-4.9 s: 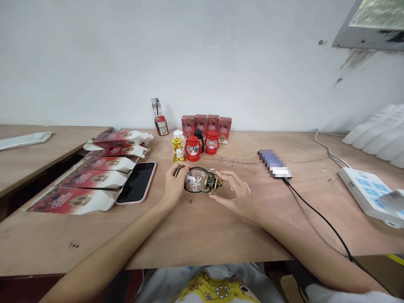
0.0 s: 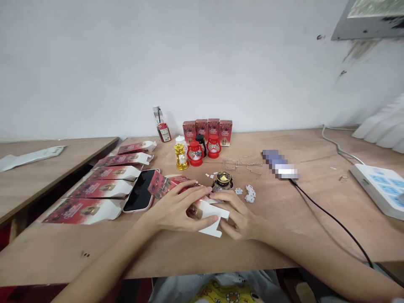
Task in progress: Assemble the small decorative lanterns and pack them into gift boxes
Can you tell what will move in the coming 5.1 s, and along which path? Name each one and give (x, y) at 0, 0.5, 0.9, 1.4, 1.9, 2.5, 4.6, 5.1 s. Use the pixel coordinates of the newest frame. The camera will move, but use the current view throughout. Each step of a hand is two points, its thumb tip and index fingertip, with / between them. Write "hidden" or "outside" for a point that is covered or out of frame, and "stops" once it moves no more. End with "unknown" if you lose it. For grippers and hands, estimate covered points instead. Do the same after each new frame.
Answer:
red gift box: (186, 200) (186, 194) (188, 195) (188, 196) (191, 199) (191, 203) (230, 208) (225, 207)
left hand: (213, 214)/(212, 193) (208, 204)/(207, 190) (205, 205)/(206, 196) (206, 215)/(205, 198) (207, 216)/(203, 197) (199, 220)/(205, 202) (209, 224)/(217, 210) (223, 179)/(232, 168)
right hand: (223, 216)/(210, 206) (222, 205)/(213, 197) (222, 205)/(214, 193) (222, 205)/(214, 188) (222, 206)/(216, 191) (218, 212)/(211, 203) (219, 231)/(220, 212) (220, 228)/(217, 219)

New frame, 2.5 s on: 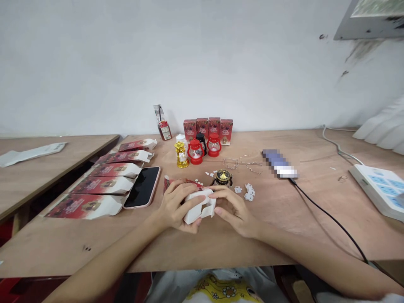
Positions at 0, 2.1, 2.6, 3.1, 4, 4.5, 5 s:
bronze lantern: (222, 179) (222, 179) (224, 179) (226, 178) (211, 137) (198, 139) (224, 152)
red gift box: (191, 200) (230, 206) (225, 204) (195, 211) (208, 207) (219, 192) (217, 191)
left hand: (199, 217)/(204, 199) (209, 221)/(217, 207) (223, 177)/(232, 166) (221, 185)/(240, 177) (208, 125)/(208, 109) (190, 104)/(191, 91) (225, 134)/(223, 129)
right hand: (218, 209)/(210, 200) (218, 228)/(220, 210) (219, 224)/(216, 216) (206, 232)/(198, 233) (232, 209)/(225, 206) (217, 199)/(214, 187) (218, 199)/(212, 191)

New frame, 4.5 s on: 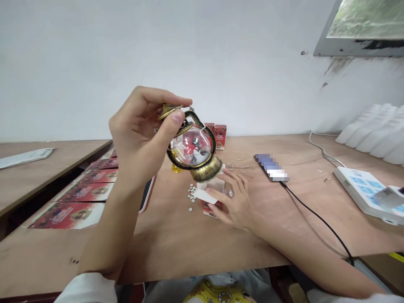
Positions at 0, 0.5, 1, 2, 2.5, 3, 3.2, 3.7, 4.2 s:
bronze lantern: (191, 145) (216, 157) (210, 168) (215, 180) (225, 190) hidden hidden hidden hidden
red gift box: (213, 195) (211, 195) (211, 197) (212, 200) (216, 200) (220, 200) (222, 199) (220, 201) (218, 204)
left hand: (184, 113)/(185, 102) (217, 140)/(216, 135) (216, 155)/(217, 152) (218, 185)/(222, 179) (221, 188)/(223, 189) (207, 191)/(211, 167) (222, 184)/(223, 168) (228, 191)/(231, 191) (223, 185)/(232, 197)
right hand: (211, 203)/(208, 191) (212, 203)/(206, 194) (213, 202)/(208, 194) (213, 202)/(210, 195) (217, 200)/(233, 166) (226, 188)/(224, 182) (226, 189)/(225, 187) (223, 198)/(220, 177) (217, 205)/(218, 175)

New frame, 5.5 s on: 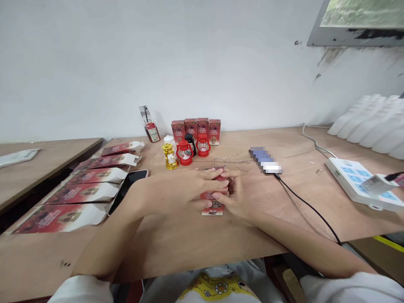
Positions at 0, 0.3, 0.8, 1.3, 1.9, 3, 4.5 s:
red gift box: (213, 197) (213, 196) (214, 197) (213, 197) hidden (225, 133) (225, 133)
gold lantern: (170, 157) (170, 157) (170, 157) (170, 157) (170, 157) (169, 160) (208, 179)
left hand: (213, 203)/(232, 188) (217, 198)/(232, 191) (213, 196)/(227, 191) (216, 201)/(229, 200) (147, 173)/(161, 145) (147, 176)/(161, 157) (187, 194)/(189, 191)
right hand: (213, 195)/(222, 178) (214, 194)/(227, 176) (214, 191)/(222, 172) (215, 197)/(213, 172) unknown

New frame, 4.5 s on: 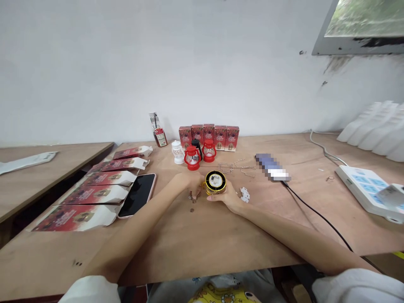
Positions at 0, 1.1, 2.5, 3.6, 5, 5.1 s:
button battery: hidden (197, 176) (218, 176) hidden hidden hidden
left hand: (193, 199)/(195, 196) (192, 186)/(193, 184) (216, 176)/(219, 178) (192, 188)/(194, 185) (211, 173)/(209, 176) (211, 164)/(209, 166)

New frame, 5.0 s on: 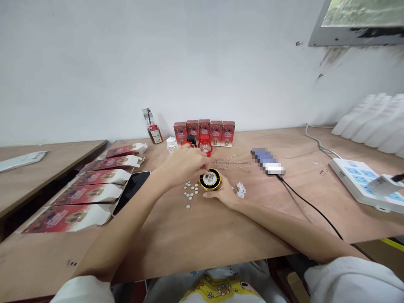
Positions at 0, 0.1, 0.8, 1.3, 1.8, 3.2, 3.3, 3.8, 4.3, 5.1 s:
gold lantern: (210, 180) (210, 180) (209, 180) (210, 180) (210, 180) (237, 157) (238, 156) (229, 160) (225, 171) (224, 169)
button battery: hidden hidden hidden (194, 163) (210, 173) hidden hidden hidden hidden hidden
white battery cover: hidden hidden hidden hidden hidden hidden hidden (217, 182) (220, 177) (225, 167)
left hand: (206, 169)/(204, 172) (206, 160)/(204, 162) (193, 193)/(197, 185) (191, 162)/(191, 167) (208, 171)/(207, 175) (228, 189)/(229, 189) (228, 192)/(232, 191) (214, 186)/(214, 190) (219, 170)/(217, 177) (219, 167)/(220, 172)

